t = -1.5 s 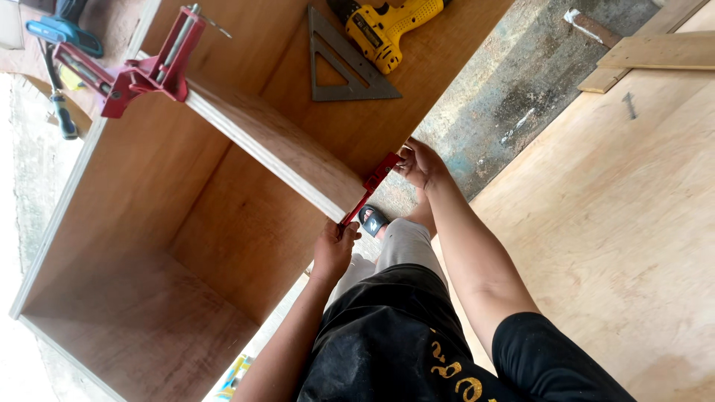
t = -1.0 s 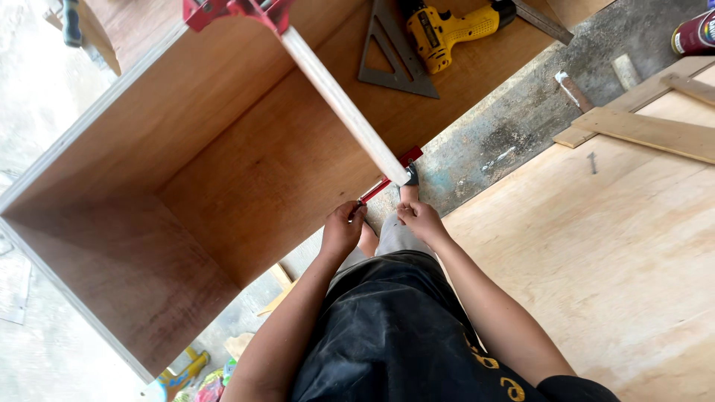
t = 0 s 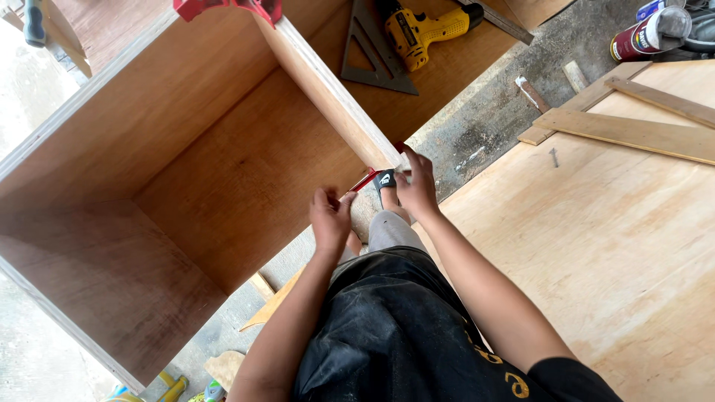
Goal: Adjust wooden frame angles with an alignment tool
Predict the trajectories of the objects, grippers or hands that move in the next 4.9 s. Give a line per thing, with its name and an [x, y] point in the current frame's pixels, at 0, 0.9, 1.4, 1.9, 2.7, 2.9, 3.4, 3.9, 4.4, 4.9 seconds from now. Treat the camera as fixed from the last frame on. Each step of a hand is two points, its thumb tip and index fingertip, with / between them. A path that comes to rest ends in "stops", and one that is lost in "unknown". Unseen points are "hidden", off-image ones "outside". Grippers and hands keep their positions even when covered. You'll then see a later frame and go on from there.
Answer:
red corner clamp: [363, 182] [269, 214] [219, 197] [227, 185] stops
combination square with black head: [498, 21] [498, 21] outside outside [460, 269] [398, 256] [353, 190] [349, 171] [351, 166] [357, 165]
left hand: [355, 193]/[339, 191] [256, 240]/[258, 256] [181, 195]/[169, 191] [331, 187]/[323, 184] [402, 259]/[406, 216] [334, 243]/[357, 207] [339, 154]/[327, 163] [340, 164]/[317, 120] [353, 163]/[317, 114] [358, 159]/[311, 104]
right hand: [398, 175]/[404, 152] [442, 111]/[438, 108] [443, 9]/outside outside [494, 311]/[487, 310] [421, 303]/[413, 315] [370, 212]/[374, 204] [361, 188]/[364, 182] [364, 183]/[366, 179] [369, 183]/[370, 179]

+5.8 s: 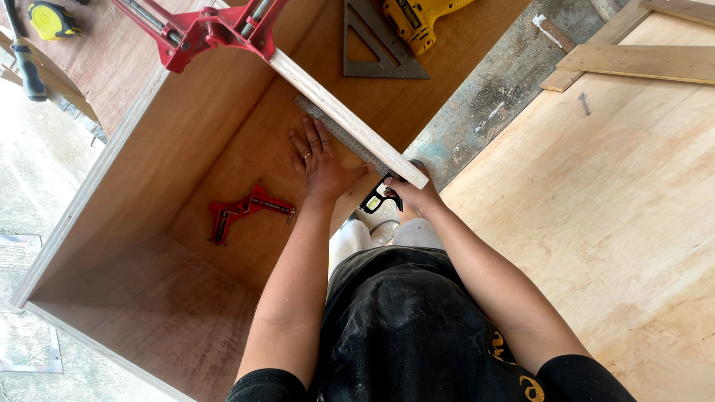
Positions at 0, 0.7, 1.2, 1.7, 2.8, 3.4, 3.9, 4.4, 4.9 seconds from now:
combination square with black head: [369, 163] [371, 167] [371, 160] [374, 169] [374, 189] [374, 171] [368, 162] stops
gray triangular speed square: [373, 49] [373, 49] [373, 49] [373, 49] [373, 49] [365, 35] [354, 29] [416, 23] [423, 9]
right hand: [380, 184]/[384, 175] [382, 183]/[384, 176] [389, 179]/[393, 167] [398, 184]/[397, 167] [559, 249]/[545, 261] [380, 75]/[366, 50] [354, 79]/[341, 54] outside outside

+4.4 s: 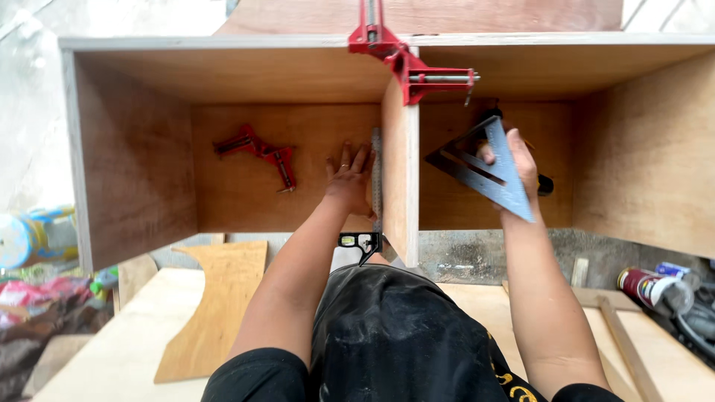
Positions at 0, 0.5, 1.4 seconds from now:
gray triangular speed square: [489, 168] [499, 167] [417, 141]
right hand: [511, 131]/[493, 128] [544, 160]/[505, 141] [425, 140]/[418, 129]

